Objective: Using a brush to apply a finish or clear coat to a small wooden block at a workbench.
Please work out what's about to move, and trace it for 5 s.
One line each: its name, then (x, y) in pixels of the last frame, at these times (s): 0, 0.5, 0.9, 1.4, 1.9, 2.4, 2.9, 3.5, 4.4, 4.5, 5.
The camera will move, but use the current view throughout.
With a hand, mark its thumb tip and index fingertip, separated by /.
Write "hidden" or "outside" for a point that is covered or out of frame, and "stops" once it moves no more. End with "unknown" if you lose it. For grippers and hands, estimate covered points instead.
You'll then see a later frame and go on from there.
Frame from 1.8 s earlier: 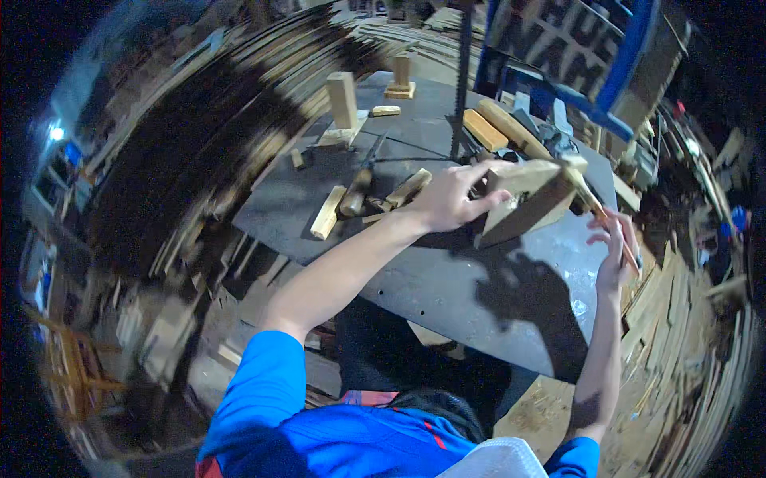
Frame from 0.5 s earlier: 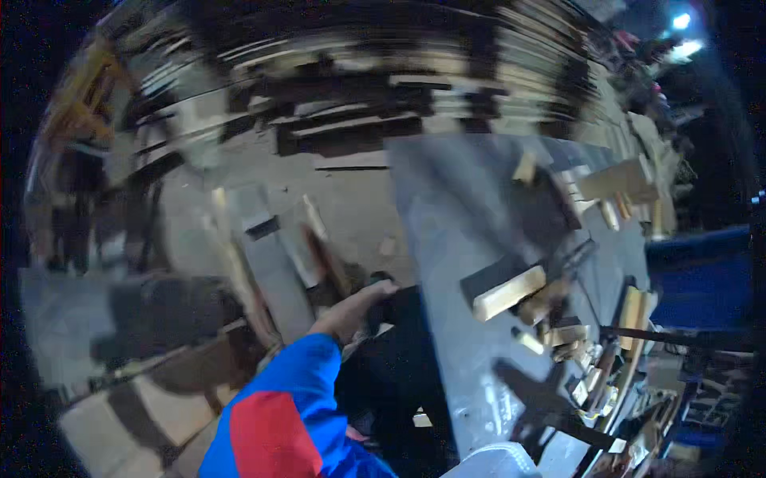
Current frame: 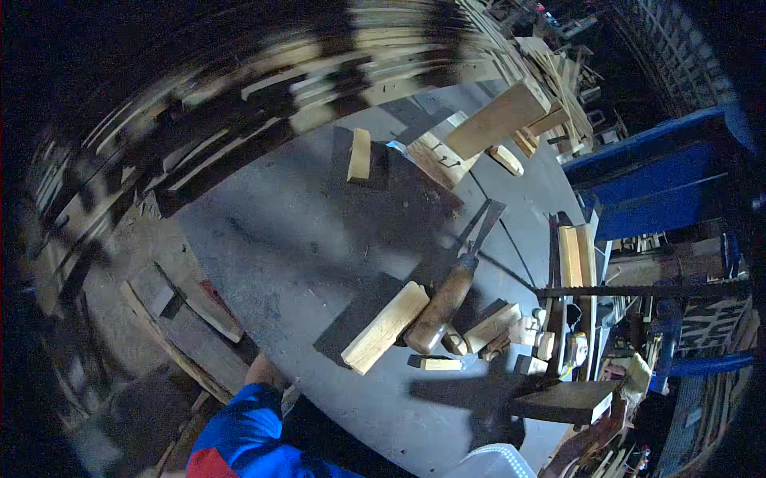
flat wooden block with two mortise holes: (570, 402) (570, 402) (570, 402) (570, 402) (575, 384) (561, 364) (571, 364) stops
paintbrush with orange handle: hidden hidden hidden (605, 399) (560, 432) (584, 421) (595, 408) (561, 417) (536, 418) (552, 405) (537, 416)
left hand: (377, 336)/(381, 334) (344, 363)/(345, 356) (300, 376)/(299, 366) (308, 457)/(311, 436) (533, 384)/(549, 358) (531, 373)/(543, 341) (528, 384)/(547, 336) (530, 390)/(545, 344) (539, 384)/(536, 342) (541, 381)/(533, 340) (539, 377)/(533, 341)

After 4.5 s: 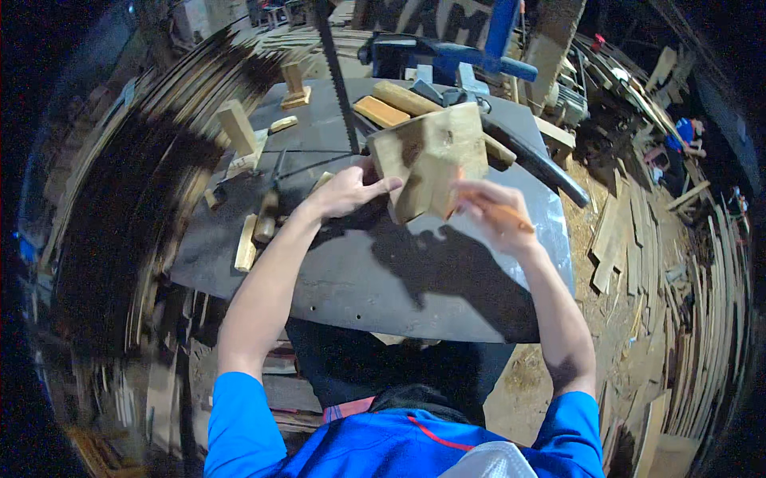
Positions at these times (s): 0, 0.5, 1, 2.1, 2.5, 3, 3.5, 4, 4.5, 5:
flat wooden block with two mortise holes: (431, 153) (435, 155) (446, 165) (462, 176) (465, 172) (458, 167) (451, 175) (442, 168) (442, 164) (447, 172)
paintbrush with orange handle: (464, 198) (450, 217) (543, 162) (500, 187) (557, 163) (474, 202) (484, 196) (513, 166) (472, 204) (444, 253)
left hand: (406, 191)/(394, 177) (402, 190)/(394, 177) (411, 200)/(410, 173) (427, 205)/(420, 176) (436, 201)/(421, 174) (431, 204)/(420, 168) (428, 202)/(413, 171) (414, 182)/(405, 142) (400, 167)/(410, 142) (384, 151)/(427, 153)
right hand: (466, 206)/(459, 187) (449, 225)/(442, 212) (535, 156)/(533, 148) (515, 172)/(513, 184) (562, 151)/(554, 163) (474, 202)/(486, 196) (486, 197)/(494, 195) (512, 167)/(520, 163) (470, 212)/(474, 199) (449, 260)/(440, 251)

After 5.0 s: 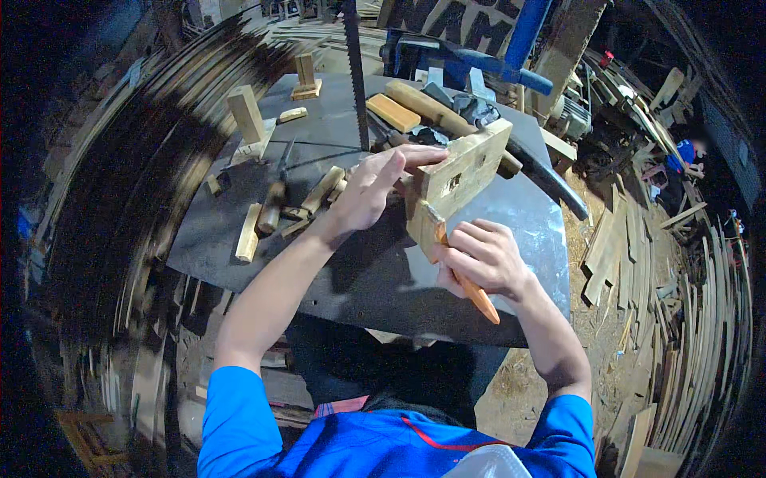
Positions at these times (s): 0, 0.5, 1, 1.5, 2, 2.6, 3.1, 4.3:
paintbrush with orange handle: (448, 255) (448, 252) (498, 205) (540, 184) (538, 171) (540, 175) (547, 171) (546, 169)
left hand: (400, 150)/(438, 156) (398, 152)/(438, 154) (427, 182)/(429, 149) (433, 186)/(441, 151) (425, 179)/(432, 149) (430, 183)/(437, 153) (426, 183)/(433, 154) (441, 208)/(431, 183)
right hand: (452, 262)/(444, 253) (448, 257)/(452, 255) (502, 196)/(505, 179) (546, 170)/(540, 167) (538, 166)/(536, 157) (548, 170)/(535, 167) (557, 171)/(543, 171) (569, 170)/(553, 170)

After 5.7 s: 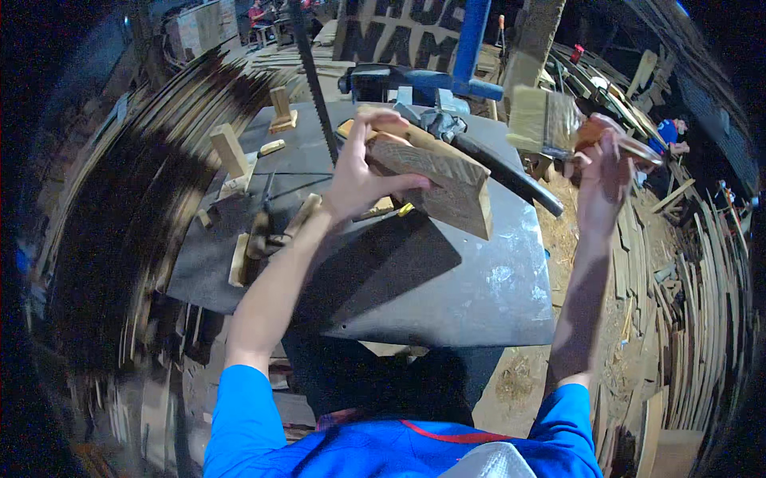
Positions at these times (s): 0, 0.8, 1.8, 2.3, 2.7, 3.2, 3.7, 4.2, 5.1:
flat wooden block with two mortise holes: (436, 182) (462, 205) (443, 177) stops
paintbrush with orange handle: (582, 134) (508, 112) (516, 88) (529, 109) (480, 117) (487, 112) (501, 106) (490, 114) (509, 93)
left hand: (426, 185)/(399, 121) (452, 211)/(422, 175) (432, 183)/(420, 164) (432, 178)/(422, 159) (436, 180)/(425, 163) (432, 178)/(422, 159) stops
right hand: (604, 131)/(588, 118) (503, 105)/(499, 98) (515, 77)/(528, 80) (529, 90)/(540, 96) (491, 100)/(495, 105) (490, 94)/(499, 99) (498, 95)/(511, 106) (496, 96)/(505, 103) (530, 76)/(532, 91)

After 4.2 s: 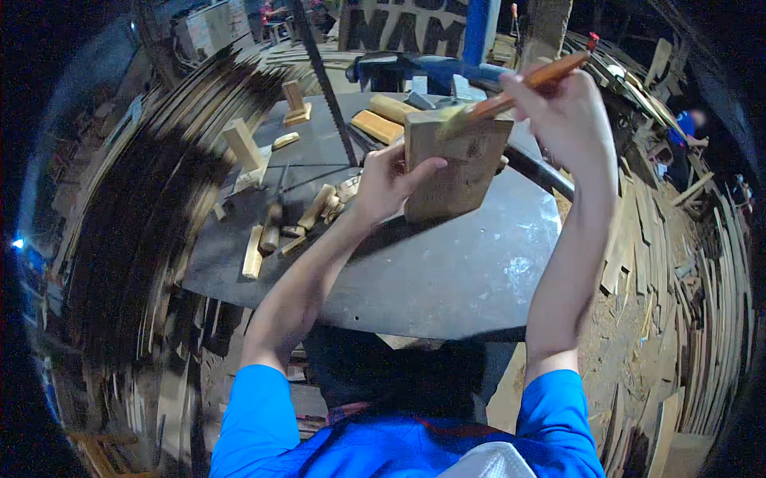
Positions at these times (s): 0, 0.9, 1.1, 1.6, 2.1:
paintbrush with orange handle: (505, 98) (523, 75) (498, 89) (525, 69) (542, 91)
right hand: (510, 79)/(520, 87) (543, 58)/(546, 74) (495, 73)/(505, 84) (534, 56)/(530, 62) (536, 70)/(546, 76)

